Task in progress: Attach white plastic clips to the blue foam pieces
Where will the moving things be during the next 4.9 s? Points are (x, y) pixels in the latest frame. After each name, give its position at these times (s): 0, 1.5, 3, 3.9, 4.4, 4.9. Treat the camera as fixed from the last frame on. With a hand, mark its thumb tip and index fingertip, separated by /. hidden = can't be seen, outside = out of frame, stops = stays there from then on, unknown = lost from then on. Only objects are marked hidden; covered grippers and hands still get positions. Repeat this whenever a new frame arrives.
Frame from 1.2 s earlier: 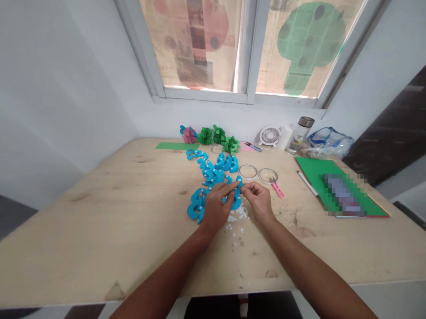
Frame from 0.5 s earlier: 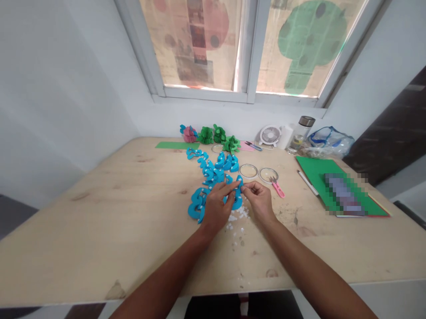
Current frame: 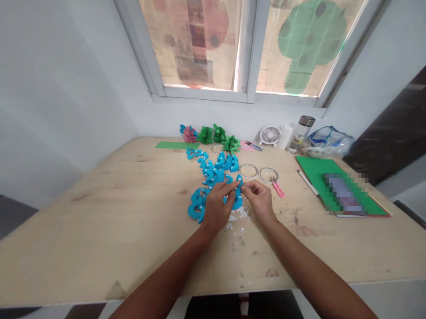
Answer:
right hand: (241, 188)/(242, 190) (243, 186)/(244, 189) (243, 186)/(244, 189) (243, 186)/(244, 189) (243, 185)/(248, 183) (245, 185)/(243, 182)

